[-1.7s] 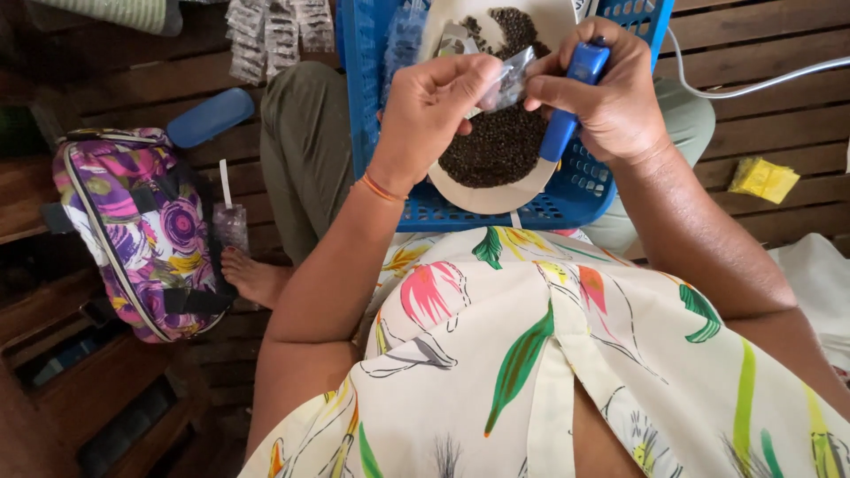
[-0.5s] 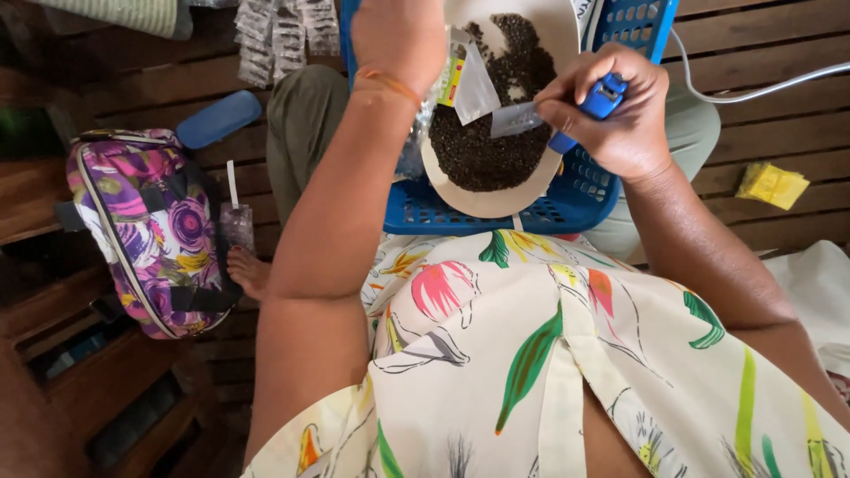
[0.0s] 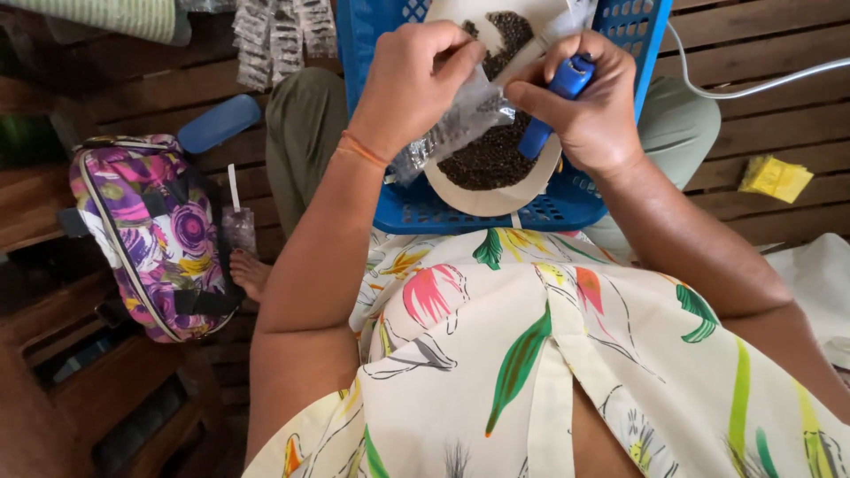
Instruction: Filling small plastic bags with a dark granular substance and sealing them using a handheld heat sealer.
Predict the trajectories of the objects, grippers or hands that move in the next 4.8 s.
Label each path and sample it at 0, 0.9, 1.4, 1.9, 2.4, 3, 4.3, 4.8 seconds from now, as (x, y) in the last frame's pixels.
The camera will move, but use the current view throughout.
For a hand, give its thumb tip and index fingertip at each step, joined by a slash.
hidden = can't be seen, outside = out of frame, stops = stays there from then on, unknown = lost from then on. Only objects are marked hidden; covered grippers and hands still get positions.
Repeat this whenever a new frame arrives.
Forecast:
blue handheld stapler-like sealer: (556, 104) (583, 108) (568, 104) (565, 103) (559, 108) (560, 104) (589, 62) (582, 62)
small clear plastic bag: (494, 109) (518, 92) (499, 91) (499, 97) (497, 106) (502, 115) (540, 123) (543, 121)
strip of filled sachets: (445, 130) (457, 141) (481, 129) (487, 134) (486, 136) (491, 139) (522, 149) (526, 150)
left hand: (476, 57)/(472, 69) (489, 94)/(478, 70) (485, 118)/(486, 59) (487, 124)/(499, 79) (488, 100)/(492, 78) (494, 105)/(500, 92) (528, 119)/(532, 115) (534, 116)/(537, 116)
right hand: (515, 97)/(552, 82) (552, 88)/(593, 78) (534, 86)/(576, 73) (525, 88)/(567, 74) (520, 95)/(557, 80) (511, 96)/(551, 87) (593, 12)/outside (581, 14)/outside

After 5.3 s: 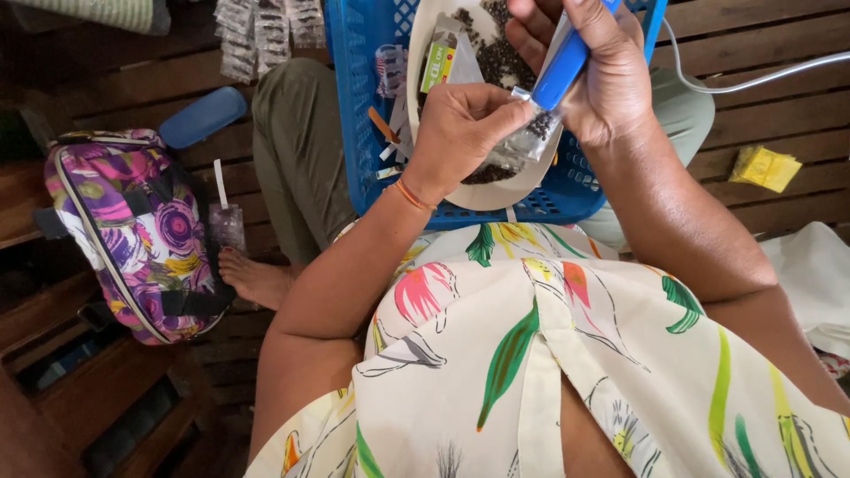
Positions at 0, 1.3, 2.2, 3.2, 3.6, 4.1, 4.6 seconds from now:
blue handheld stapler-like sealer: (570, 56) (557, 57) (519, 99) (559, 113) (557, 117) (574, 102) (564, 103)
small clear plastic bag: (534, 117) (515, 132) hidden hidden hidden hidden hidden
strip of filled sachets: (518, 146) (499, 167) hidden (383, 65) stops
small clear plastic bag: hidden hidden (472, 83) (490, 77) (490, 85) (496, 111) (494, 126)
left hand: (527, 112)/(530, 108) (521, 130)/(526, 127) unknown
right hand: (579, 3)/outside (572, 1)/outside (480, 83)/(503, 68) (515, 103)/(519, 94) (514, 110)/(518, 102) (529, 106)/(531, 66) (527, 126)/(532, 107)

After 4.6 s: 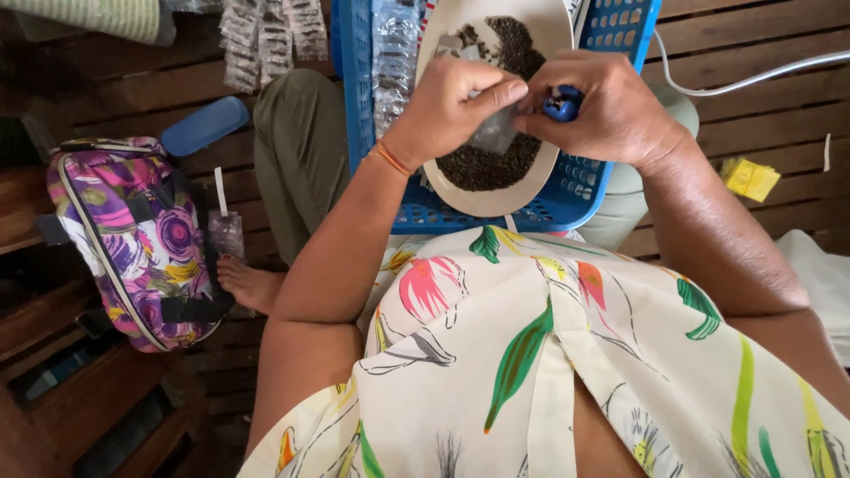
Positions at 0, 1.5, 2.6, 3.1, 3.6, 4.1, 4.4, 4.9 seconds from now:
blue handheld stapler-like sealer: (563, 104) (550, 129) (508, 59) (510, 75) stops
small clear plastic bag: (495, 126) (510, 85) (480, 61) (505, 76) (504, 81) (499, 88) (495, 90) (492, 69)
left hand: (522, 94)/(521, 92) (502, 110)/(503, 78) (479, 92)/(463, 46) (499, 103)/(490, 54) (502, 106)/(495, 60) (503, 110)/(497, 55) (508, 115)/(505, 67) (479, 83)/(479, 64)
right hand: (527, 127)/(532, 108) (523, 162)/(488, 110) (513, 78)/(499, 23) (545, 53)/(530, 46) (532, 80)/(526, 62) (523, 79)/(515, 80) (519, 86)/(501, 95) (543, 47)/(503, 79)

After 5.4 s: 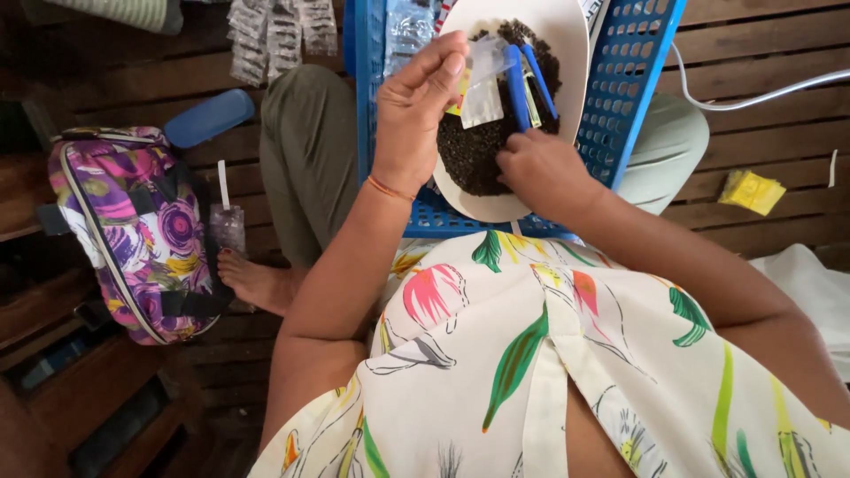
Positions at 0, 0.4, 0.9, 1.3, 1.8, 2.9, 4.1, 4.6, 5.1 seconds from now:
small clear plastic bag: (485, 58) (497, 77) (512, 101) (474, 71) (483, 63) (463, 67) (470, 73) (479, 84) (500, 93)
left hand: (454, 72)/(458, 42) (468, 83)/(479, 67) (492, 99)/(504, 81) (453, 73)/(472, 57) (458, 72)/(473, 56) (439, 63)/(462, 50) (453, 71)/(476, 47) (461, 61)/(486, 55) (484, 66)/(512, 65)
right hand: (508, 177)/(511, 169) (518, 133)/(519, 130) (539, 99)/(537, 88) (511, 150)/(504, 133) (503, 149)/(501, 146) (519, 164)/(522, 161) (497, 175)/(484, 155) (501, 167)/(495, 162) (536, 89)/(543, 82)

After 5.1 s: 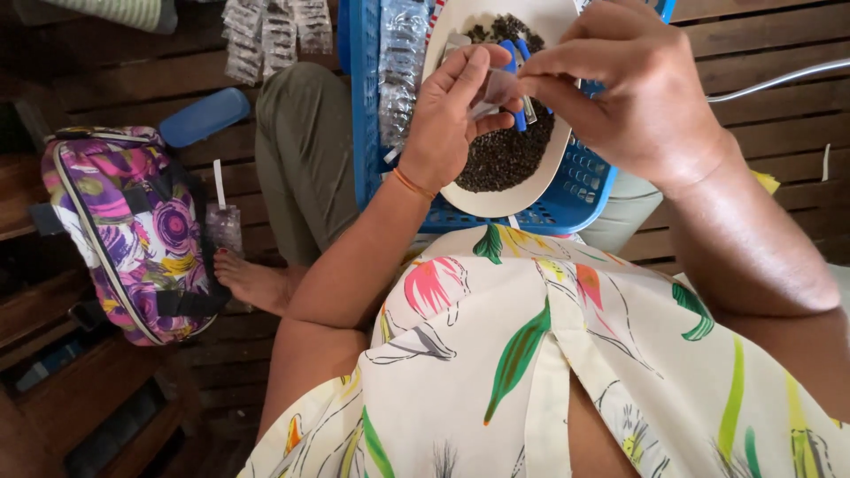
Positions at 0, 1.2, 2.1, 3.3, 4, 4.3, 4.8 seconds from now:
small clear plastic bag: (494, 86) (480, 56) (504, 70) (531, 52) (529, 79) (528, 85) (532, 80)
left hand: (477, 60)/(506, 58) (462, 33)/(496, 19) (492, 41)/(520, 37) (532, 86)/(539, 78) (511, 72)/(522, 40) (514, 59)/(521, 63) (520, 69)/(525, 55)
right hand: (530, 81)/(536, 74) (493, 165)/(495, 160) (566, 27)/(557, 22) (554, 28)/(554, 25) (549, 65)/(555, 47) (548, 73)/(552, 64) (565, 52)/(547, 43)

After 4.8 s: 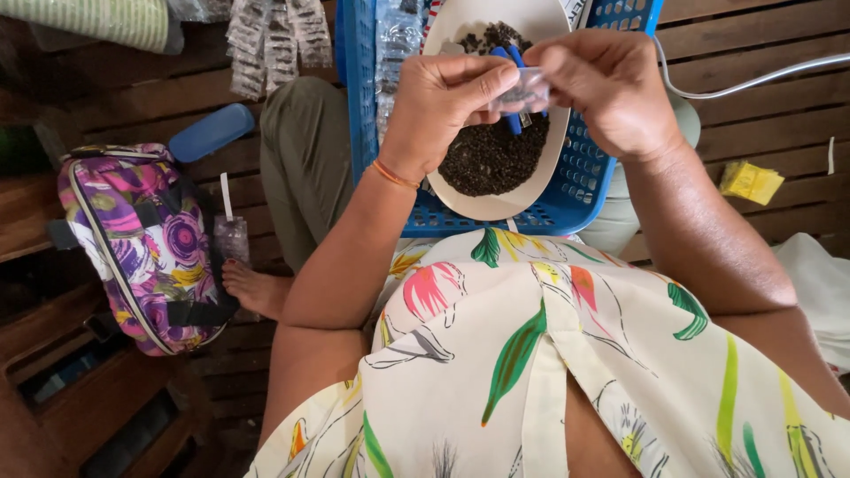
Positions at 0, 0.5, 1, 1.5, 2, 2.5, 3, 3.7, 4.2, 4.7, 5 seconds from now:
strip of filled sachets: (396, 66) (396, 66) (396, 66) (396, 66) (396, 66) (396, 66) (389, 89) (380, 119) (454, 130) (487, 142) (497, 137)
small clear plastic bag: (521, 90) (514, 106) (524, 99) (500, 125) (492, 125) (507, 128) (496, 143) (492, 113) (475, 118) (492, 99) (503, 90)
left hand: (507, 80)/(512, 66) (505, 94)/(511, 80) (486, 104)/(487, 88) (496, 119)/(495, 111) (484, 116)/(481, 108) (458, 31)/(469, 34) outside/(453, 0) outside (438, 14)/outside (484, 76)/(495, 52) (479, 69)/(502, 78)
right hand: (551, 63)/(534, 54) (521, 86)/(523, 85) (547, 80)/(548, 75) (519, 116)/(512, 109) (546, 100)/(540, 96) (524, 125)/(524, 128) (511, 137)/(508, 139) (474, 125)/(477, 124) (472, 147)/(467, 143) (514, 101)/(514, 101) (522, 88)/(524, 84)

